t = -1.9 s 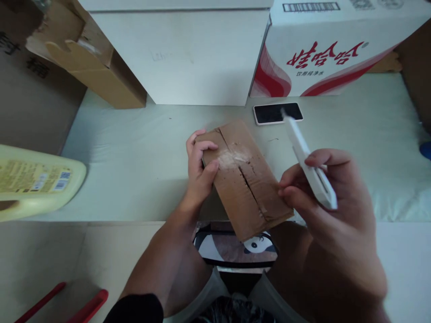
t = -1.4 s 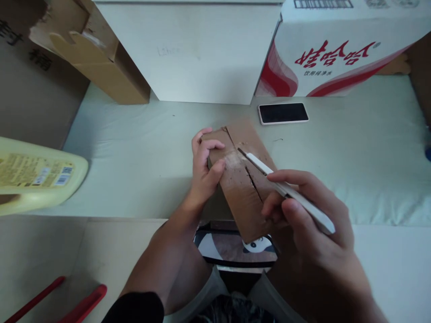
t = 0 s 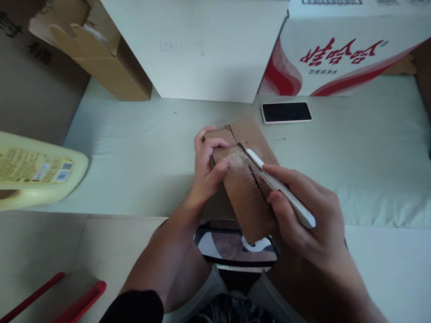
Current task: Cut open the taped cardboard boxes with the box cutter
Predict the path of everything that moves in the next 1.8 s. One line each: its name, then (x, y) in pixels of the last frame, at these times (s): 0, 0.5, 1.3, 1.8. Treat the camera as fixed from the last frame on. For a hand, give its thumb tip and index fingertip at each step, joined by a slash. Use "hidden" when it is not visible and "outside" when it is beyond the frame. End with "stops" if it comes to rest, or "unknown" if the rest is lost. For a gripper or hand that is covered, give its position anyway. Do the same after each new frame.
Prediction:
white box cutter: (279, 187) (278, 188) (279, 190) (287, 198)
right hand: (270, 192)/(257, 172) (271, 193)/(257, 176) (271, 199)/(258, 185) (282, 204)/(267, 193)

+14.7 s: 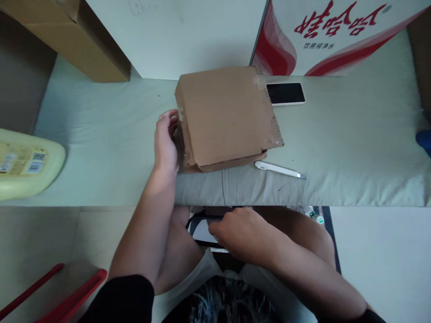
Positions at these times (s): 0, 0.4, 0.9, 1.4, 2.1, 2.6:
left hand: (163, 111)/(175, 113) (164, 113)/(176, 112) (166, 111)/(176, 113) (166, 110)/(177, 115) (165, 113)/(175, 120) (159, 109)/(177, 123)
right hand: (221, 237)/(217, 239) (215, 236)/(213, 241) (212, 238)/(212, 241) (227, 181)/(218, 177) (289, 154)/(291, 144) (256, 154)/(265, 146)

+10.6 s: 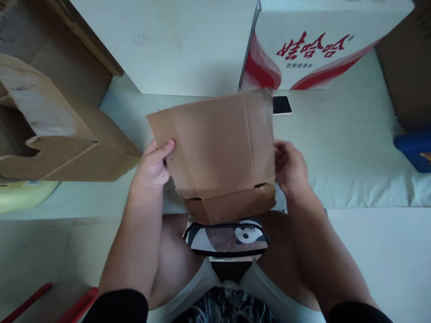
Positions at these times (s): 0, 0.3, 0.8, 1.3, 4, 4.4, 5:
small taped brown cardboard box: (219, 154) (207, 125) (215, 128) (255, 75) hidden hidden hidden
open brown box with notched flaps: (62, 137) (62, 137) (62, 137) (62, 137) (94, 121) (204, 134) (217, 162)
left hand: (176, 139)/(176, 137) (150, 125)/(154, 122) (170, 131)/(162, 129) (125, 130)/(159, 130) (207, 196)/(205, 201) unknown
right hand: (286, 139)/(268, 145) (302, 137)/(283, 139) (269, 151)/(268, 143) (319, 174)/(305, 189) (138, 128)/(135, 107) (253, 126)/(256, 116) (258, 160)/(294, 127)

